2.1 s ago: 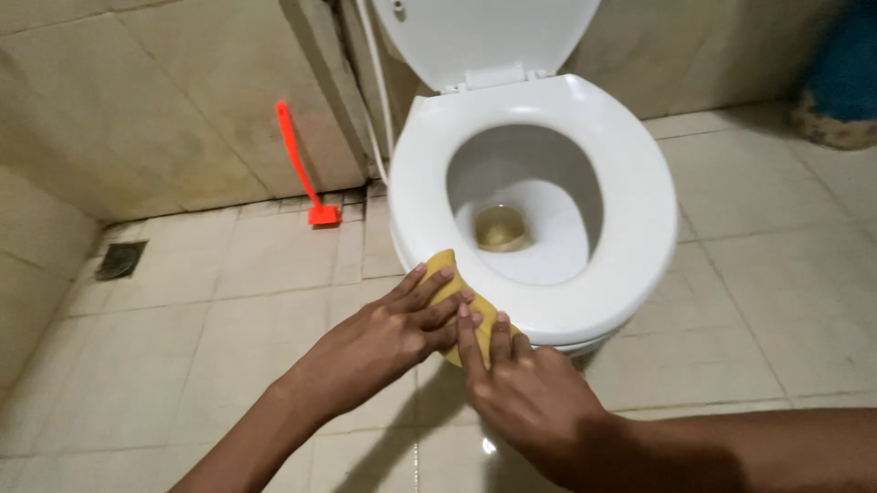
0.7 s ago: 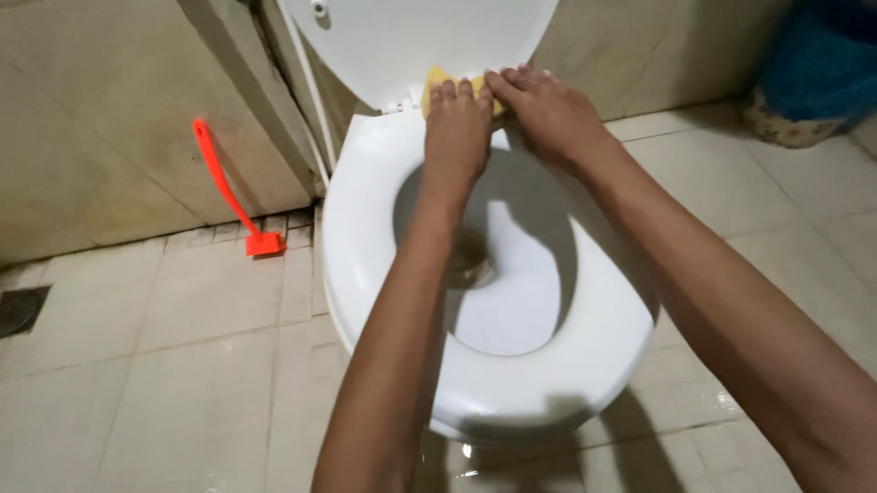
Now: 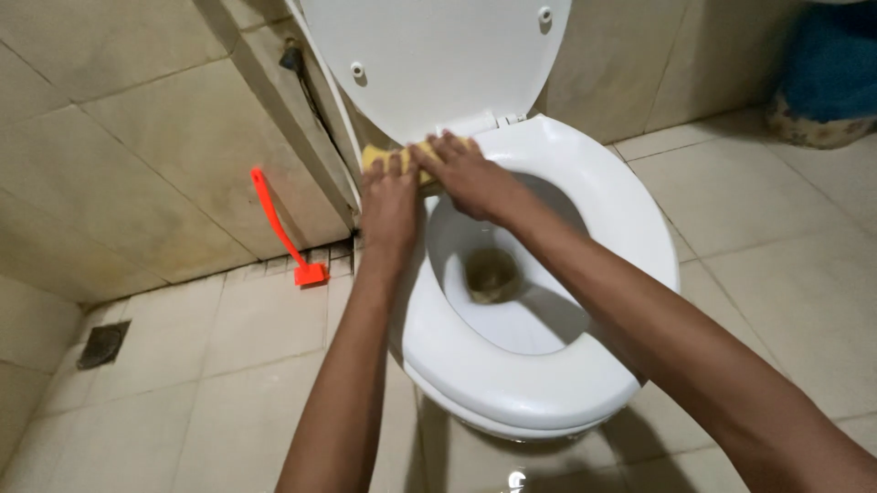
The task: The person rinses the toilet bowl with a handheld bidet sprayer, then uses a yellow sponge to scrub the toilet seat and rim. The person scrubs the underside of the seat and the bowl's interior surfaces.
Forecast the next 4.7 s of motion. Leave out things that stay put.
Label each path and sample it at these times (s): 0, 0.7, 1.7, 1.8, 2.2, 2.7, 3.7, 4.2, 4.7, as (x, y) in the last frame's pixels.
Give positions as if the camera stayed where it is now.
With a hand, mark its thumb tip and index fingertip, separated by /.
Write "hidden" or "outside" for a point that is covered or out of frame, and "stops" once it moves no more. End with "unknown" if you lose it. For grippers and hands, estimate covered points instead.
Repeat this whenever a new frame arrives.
yellow sponge: (415, 160) (526, 143) (576, 171) (554, 146) (446, 164) (463, 153) (414, 181) (448, 367) (376, 248)
left hand: (405, 189)/(411, 152) (524, 164)/(531, 134) (580, 206)/(579, 157) (557, 177)/(558, 139) (441, 198)/(443, 165) (461, 181)/(463, 147) (415, 216)/(418, 182) (472, 404)/(458, 346) (401, 278)/(380, 233)
right hand: (465, 176)/(409, 143) (565, 157)/(535, 125) (611, 198)/(592, 155) (582, 171)/(565, 128) (493, 196)/(444, 158) (520, 174)/(475, 140) (462, 203)/(423, 168) (516, 372)/(450, 338) (422, 256)/(381, 220)

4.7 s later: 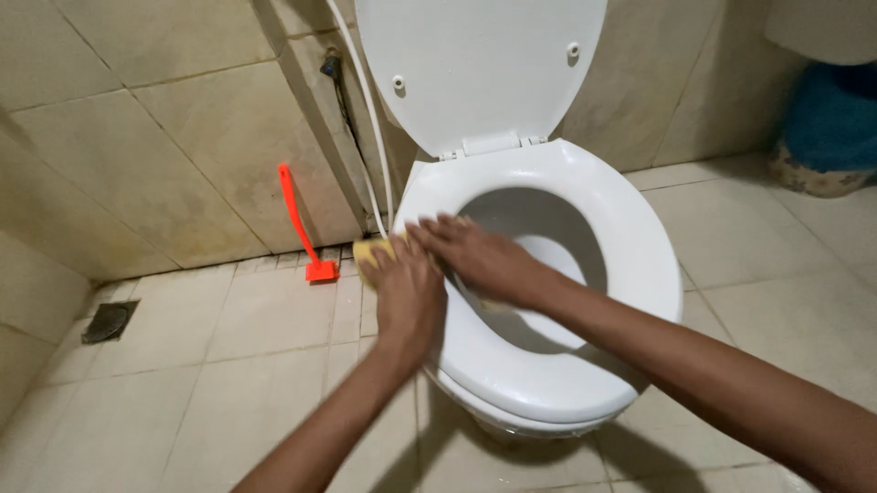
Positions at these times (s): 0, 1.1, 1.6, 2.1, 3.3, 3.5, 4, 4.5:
yellow sponge: (404, 249) (524, 165) (438, 205) (526, 161) (500, 174) (528, 162) (475, 169) (491, 173)
left hand: (425, 279)/(408, 236) (513, 205)/(523, 159) (460, 223)/(451, 192) (523, 187)/(534, 149) (492, 202)/(502, 165) (522, 189)/(532, 153) (471, 203)/(479, 160) (486, 209)/(495, 167)
right hand: (448, 259)/(412, 223) (551, 187)/(531, 150) (494, 220)/(456, 187) (556, 179)/(538, 144) (544, 185)/(515, 156) (568, 178)/(546, 143) (525, 186)/(486, 152) (532, 187)/(506, 158)

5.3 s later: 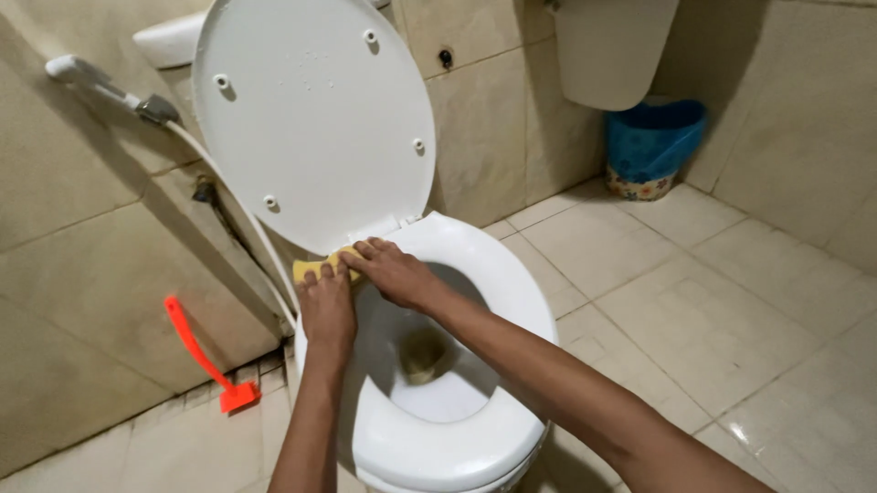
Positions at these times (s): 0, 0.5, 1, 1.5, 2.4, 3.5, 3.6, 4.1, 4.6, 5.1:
yellow sponge: (332, 268) (362, 257) (409, 231) (326, 263) (378, 234) outside outside outside outside outside
left hand: (337, 288)/(338, 259) (369, 275)/(368, 245) (411, 252)/(411, 223) (333, 280)/(331, 254) (382, 258)/(380, 223) (87, 13)/outside outside outside outside outside
right hand: (380, 270)/(343, 251) (400, 258)/(375, 238) (449, 244)/(416, 218) (375, 267)/(332, 249) (424, 245)/(383, 220) outside outside outside outside outside

